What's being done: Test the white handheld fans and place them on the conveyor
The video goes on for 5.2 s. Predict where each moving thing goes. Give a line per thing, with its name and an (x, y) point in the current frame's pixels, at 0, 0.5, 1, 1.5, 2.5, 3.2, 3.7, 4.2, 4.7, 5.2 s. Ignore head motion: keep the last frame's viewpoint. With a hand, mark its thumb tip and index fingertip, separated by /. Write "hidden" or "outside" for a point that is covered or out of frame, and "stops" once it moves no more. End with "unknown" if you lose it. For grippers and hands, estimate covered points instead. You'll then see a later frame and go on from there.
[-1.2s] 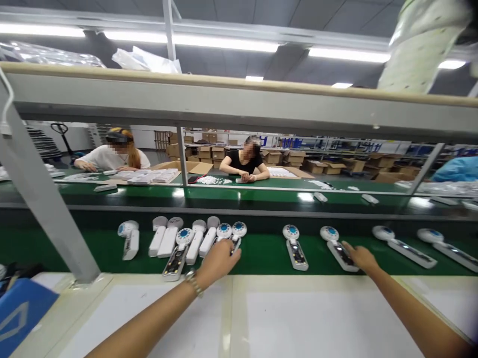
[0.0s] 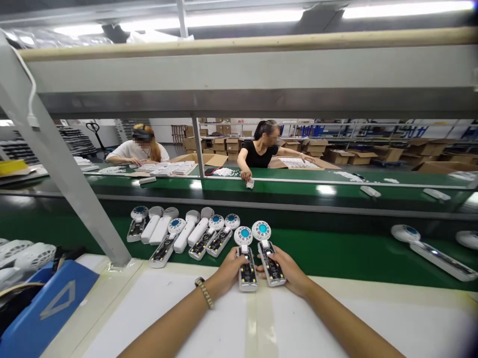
white handheld fan: (246, 260) (248, 257) (248, 254) (249, 254) (248, 254) (248, 252) (236, 255) (216, 238) stops
white handheld fan: (268, 254) (269, 254) (269, 252) (270, 251) (270, 251) (269, 249) (282, 252) (268, 239) stops
white handheld fan: (432, 253) (432, 253) (432, 253) (432, 253) (432, 253) (432, 253) (432, 253) (432, 253) (432, 253) (277, 238)
white handheld fan: (468, 240) (468, 240) (468, 240) (468, 240) (468, 240) (468, 240) (468, 240) (468, 240) (352, 241) (362, 252)
left hand: (251, 260)/(246, 252) (254, 264)/(249, 252) (255, 261)/(248, 250) (256, 263)/(249, 250) (255, 269)/(249, 251) (253, 264)/(250, 250) (238, 241)/(240, 248) (250, 266)/(252, 250) (265, 286)/(279, 282) (290, 238)/(282, 239)
right hand: (267, 254)/(264, 246) (267, 256)/(265, 248) (268, 255)/(266, 249) (268, 255)/(267, 248) (267, 260)/(266, 248) (270, 259)/(267, 250) (282, 239)/(275, 245) (319, 239)/(315, 231) (348, 247)/(353, 251) (331, 239)/(327, 243)

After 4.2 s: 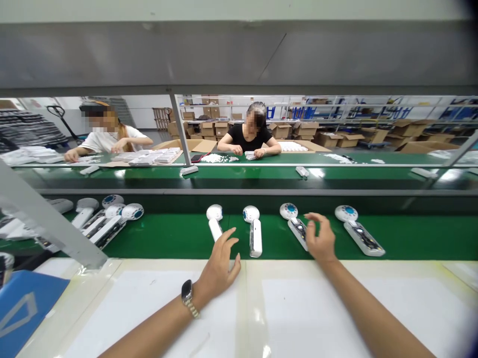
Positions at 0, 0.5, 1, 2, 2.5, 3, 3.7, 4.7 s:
white handheld fan: (296, 226) (296, 226) (277, 227) (247, 245) stops
white handheld fan: (358, 230) (343, 225) (349, 238) (271, 248) stops
left hand: (239, 258)/(241, 241) (255, 277)/(269, 272) (280, 224)/(273, 225) (252, 252)/(247, 235) (257, 254)/(251, 237) (257, 254)/(252, 238) (258, 260)/(250, 239) (258, 261)/(251, 240)
right hand: (309, 225)/(306, 217) (336, 229)/(341, 232) (322, 224)/(317, 228) (267, 248)/(264, 236) (268, 249)/(265, 237) (269, 250)/(266, 237) (268, 254)/(267, 237) (270, 255)/(267, 236)

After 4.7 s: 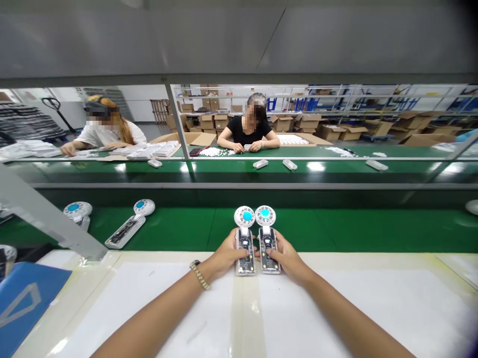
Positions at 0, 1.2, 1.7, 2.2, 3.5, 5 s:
white handheld fan: (245, 241) (218, 254) (207, 233) (84, 233) stops
white handheld fan: (267, 240) (278, 257) (254, 230) (121, 228) stops
left hand: (254, 254)/(248, 234) (246, 242)/(241, 237) (224, 219)/(222, 219) (253, 271)/(268, 251) (250, 261)/(265, 249) (246, 255)/(254, 252)
right hand: (266, 249)/(264, 230) (290, 223)/(277, 237) (260, 222)/(261, 214) (251, 262)/(241, 265) (254, 260)/(246, 266) (252, 255)/(246, 263)

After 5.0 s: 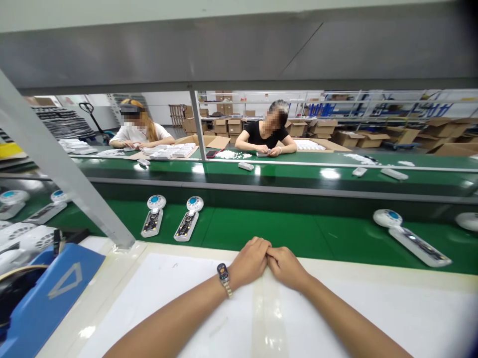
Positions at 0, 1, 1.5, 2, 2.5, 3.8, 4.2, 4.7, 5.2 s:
white handheld fan: (411, 237) (411, 237) (411, 237) (411, 237) (411, 237) (411, 237) (411, 237) (411, 237) (263, 224)
white handheld fan: (468, 222) (468, 222) (468, 222) (468, 222) (468, 222) (468, 222) (468, 222) (468, 222) (338, 223)
left hand: (265, 255)/(273, 252) (266, 260)/(278, 250) (265, 260)/(279, 252) (266, 259)/(279, 251) (266, 259)/(278, 251) (265, 259)/(276, 254) (264, 256)/(275, 239) (257, 243)/(257, 228) (255, 230)/(243, 220)
right hand: (271, 256)/(264, 264) (271, 256)/(264, 260) (271, 256)/(265, 261) (272, 256)/(265, 261) (272, 256)/(265, 261) (271, 256)/(265, 261) (272, 256)/(263, 257) (310, 233)/(300, 226) (333, 231)/(338, 229)

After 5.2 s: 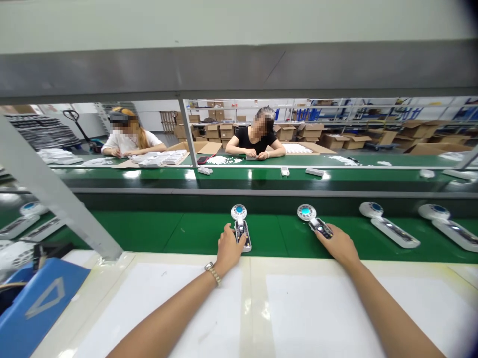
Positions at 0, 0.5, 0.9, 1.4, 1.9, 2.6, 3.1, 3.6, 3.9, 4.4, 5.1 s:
white handheld fan: (241, 228) (245, 236) (245, 242) (245, 242) (248, 240) (250, 240) (251, 240) (251, 240) (251, 241) (252, 241) (237, 247)
white handheld fan: (315, 223) (286, 239) (263, 244) (262, 242) (266, 241) (269, 241) (270, 241) (271, 241) (271, 241) (271, 241) (287, 250)
left hand: (244, 235)/(233, 225) (255, 233)/(247, 227) (253, 245)/(249, 233) (255, 247)/(250, 233) (255, 247)/(250, 233) (256, 246)/(250, 232) (256, 248)/(250, 232) (257, 251)/(251, 233) (258, 252)/(251, 233) (258, 252)/(251, 233) (239, 224)/(243, 237)
right hand: (317, 231)/(322, 229) (275, 233)/(274, 231) (267, 244)/(264, 235) (266, 245)/(266, 233) (267, 243)/(267, 232) (267, 243)/(265, 233) (267, 248)/(266, 233) (267, 249)/(266, 232) (268, 250)/(267, 232) (268, 250)/(267, 232) (294, 224)/(278, 238)

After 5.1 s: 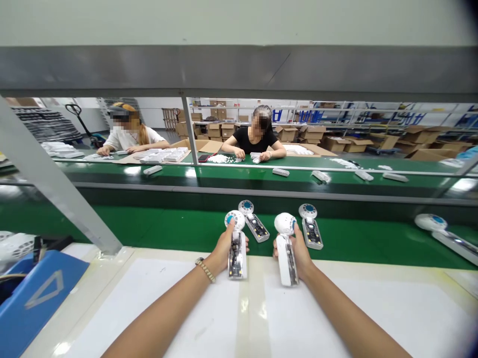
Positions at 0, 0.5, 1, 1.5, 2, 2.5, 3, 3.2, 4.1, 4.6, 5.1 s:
white handheld fan: (237, 245) (206, 219) (185, 224) stops
white handheld fan: (286, 250) (275, 230) stops
white handheld fan: (253, 221) (253, 221) (235, 221) (233, 253) (229, 256) (233, 255) (230, 254) (230, 255) (230, 256) (231, 256) (226, 257)
white handheld fan: (311, 226) (311, 226) (299, 230) (269, 246) (265, 245) (268, 245) (269, 245) (267, 245) (265, 247) (265, 247) (264, 256)
left hand: (239, 223)/(243, 236) (230, 225)/(223, 217) (239, 215)/(238, 216) (239, 252)/(235, 236) (239, 257)/(236, 238) (240, 256)/(236, 237) (239, 254)/(234, 236) (239, 255)/(234, 236) (240, 259)/(235, 238) (240, 259)/(236, 238) (237, 252)/(236, 239)
right hand: (294, 224)/(277, 238) (287, 225)/(291, 216) (284, 231)/(287, 226) (269, 245)/(265, 239) (268, 245)/(266, 238) (269, 245)/(267, 237) (270, 245)/(267, 237) (270, 245)/(266, 237) (266, 250)/(266, 237) (266, 250)/(266, 237) (271, 250)/(265, 245)

